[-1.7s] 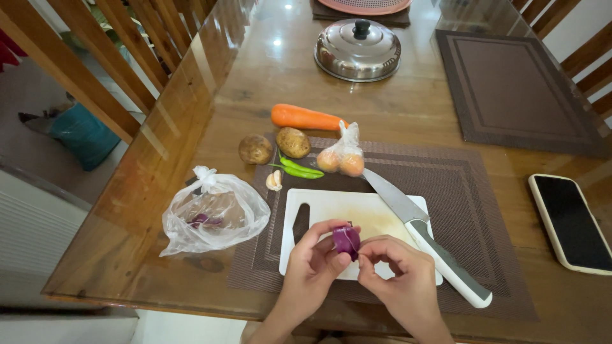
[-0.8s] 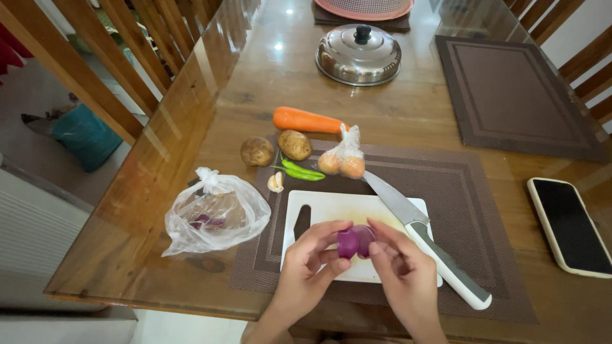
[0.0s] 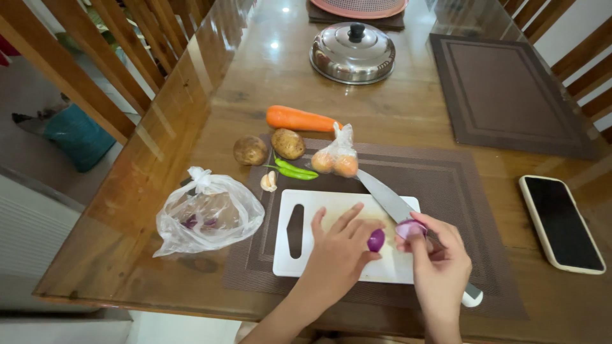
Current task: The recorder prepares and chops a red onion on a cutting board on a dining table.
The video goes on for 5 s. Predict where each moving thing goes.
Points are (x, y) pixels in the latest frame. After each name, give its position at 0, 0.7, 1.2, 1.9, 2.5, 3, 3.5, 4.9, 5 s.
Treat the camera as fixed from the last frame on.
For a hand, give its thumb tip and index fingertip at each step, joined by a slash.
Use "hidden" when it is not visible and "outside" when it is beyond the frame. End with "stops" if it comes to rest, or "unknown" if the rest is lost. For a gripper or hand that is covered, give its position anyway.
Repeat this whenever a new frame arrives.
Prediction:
red onion half: (376, 240) (365, 234) stops
red onion half: hidden (322, 240) (332, 235) (344, 228) (350, 227) (350, 229) (350, 230) (348, 224) (345, 223)
purple onion peel: (411, 229) (227, 228) (221, 222) (214, 214) stops
left hand: (380, 256)/(379, 228) (170, 239)/(153, 223) (218, 237)/(213, 221) (326, 220)/(342, 205) (353, 246)/(338, 228) (352, 240)/(347, 215) (350, 241)/(346, 216) (344, 229)/(339, 219) (343, 228)/(336, 219)
right hand: (413, 229)/(414, 214) (222, 237)/(219, 217) (285, 234)/(281, 212) (344, 250)/(348, 211) (367, 236)/(367, 218) (367, 238)/(366, 225) (366, 238)/(365, 225) (363, 239)/(365, 221) (354, 243)/(359, 224)

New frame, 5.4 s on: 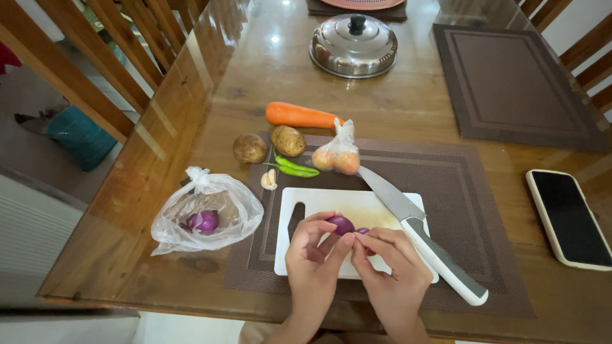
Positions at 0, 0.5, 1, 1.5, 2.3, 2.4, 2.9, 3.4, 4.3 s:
red onion half: (340, 226) (345, 231) (342, 237) (352, 237) (347, 233) (351, 235) (354, 238) (325, 241) (329, 217)
purple onion peel: hidden hidden hidden hidden hidden hidden (370, 235) (333, 225) (365, 226)
left hand: (350, 240)/(334, 229) (347, 239)/(341, 218) (357, 247)/(342, 226) (350, 242)/(350, 223) (355, 250)/(344, 215) (357, 251)/(348, 216) (349, 249)/(350, 222) (319, 240)/(325, 221) (335, 229)/(329, 205)
right hand: (353, 244)/(361, 233) (364, 239)/(371, 229) (364, 244)/(363, 230) (388, 229)/(381, 223) (362, 245)/(361, 227) (363, 240)/(367, 227) (383, 236)/(377, 228) (339, 236)/(337, 222) (359, 236)/(365, 210)

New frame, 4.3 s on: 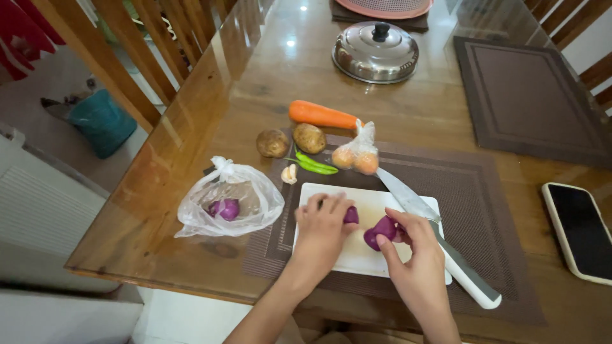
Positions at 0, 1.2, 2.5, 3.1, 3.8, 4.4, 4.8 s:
red onion half: (373, 239) (373, 239) (373, 239) (381, 240) (383, 245) stops
kitchen knife with gray and white handle: (429, 226) (429, 226) (429, 226) (431, 235) (416, 270) (408, 269) (405, 272)
purple onion peel: (385, 227) (231, 207) hidden (227, 205) stops
left hand: (355, 228)/(352, 203) (214, 217)/(209, 209) (234, 212)/(213, 191) (387, 258)/(379, 234) (387, 254)/(380, 241) stops
right hand: (380, 236)/(389, 211) (235, 211)/(225, 179) (281, 226)/(282, 213) (440, 262)/(460, 241) (443, 306)/(429, 266) (428, 307)/(414, 260) (427, 315)/(415, 266)

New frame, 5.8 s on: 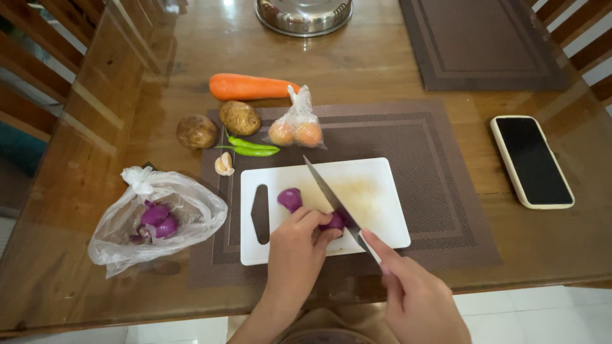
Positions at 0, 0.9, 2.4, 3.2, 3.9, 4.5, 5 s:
left hand: (337, 230)/(327, 220) (336, 228)/(327, 215) (330, 225)/(331, 209) (327, 228)/(357, 202) (333, 230)/(329, 221) stops
right hand: (385, 270)/(367, 226) (382, 270)/(364, 224) (378, 264)/(369, 227) (388, 268)/(380, 233) (389, 269)/(375, 236) (370, 270)/(357, 229) (384, 262)/(370, 224)

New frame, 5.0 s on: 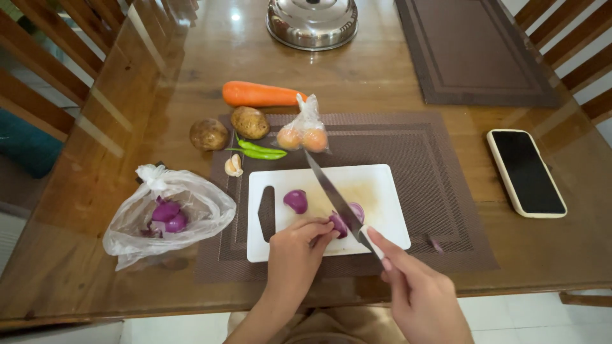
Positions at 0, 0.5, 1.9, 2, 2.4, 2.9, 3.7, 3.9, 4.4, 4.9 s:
kitchen knife with gray and white handle: (363, 233) (374, 233) (391, 241) (375, 245) (360, 243) (357, 246) (355, 244) (345, 235) (356, 244) (359, 241)
right hand: (384, 262)/(371, 226) (396, 261)/(386, 231) (419, 274)/(407, 240) (406, 280)/(388, 239) (389, 275)/(373, 237) (380, 277)/(365, 238) (373, 278)/(363, 240) (364, 267)/(351, 229) (387, 281)/(368, 242) (387, 274)/(367, 236)

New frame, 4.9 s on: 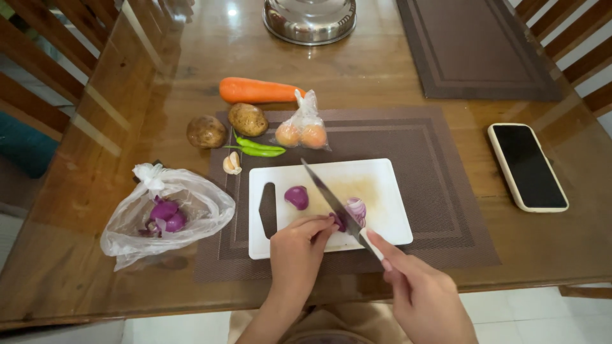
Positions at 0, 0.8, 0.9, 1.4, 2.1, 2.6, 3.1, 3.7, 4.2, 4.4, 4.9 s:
kitchen knife with gray and white handle: (362, 234) (365, 234) (366, 234) (366, 232) (363, 241) (361, 239) (363, 239) (362, 240) (358, 237) (375, 229) (379, 230)
left hand: (334, 226)/(330, 220) (335, 227)/(329, 221) (336, 226)/(330, 220) (340, 229)/(334, 221) (336, 226)/(332, 221) (336, 224)/(333, 221) (336, 225)/(333, 220) (335, 226)/(332, 221) (334, 227)/(329, 221) (334, 227)/(328, 221) (349, 237)/(368, 208)
right hand: (390, 267)/(371, 229) (398, 269)/(376, 226) (391, 267)/(375, 228) (388, 264)/(375, 227) (382, 276)/(369, 236) (385, 274)/(369, 230) (388, 276)/(373, 234) (392, 279)/(374, 233) (383, 264)/(368, 226) (400, 263)/(389, 241) (391, 263)/(380, 230)

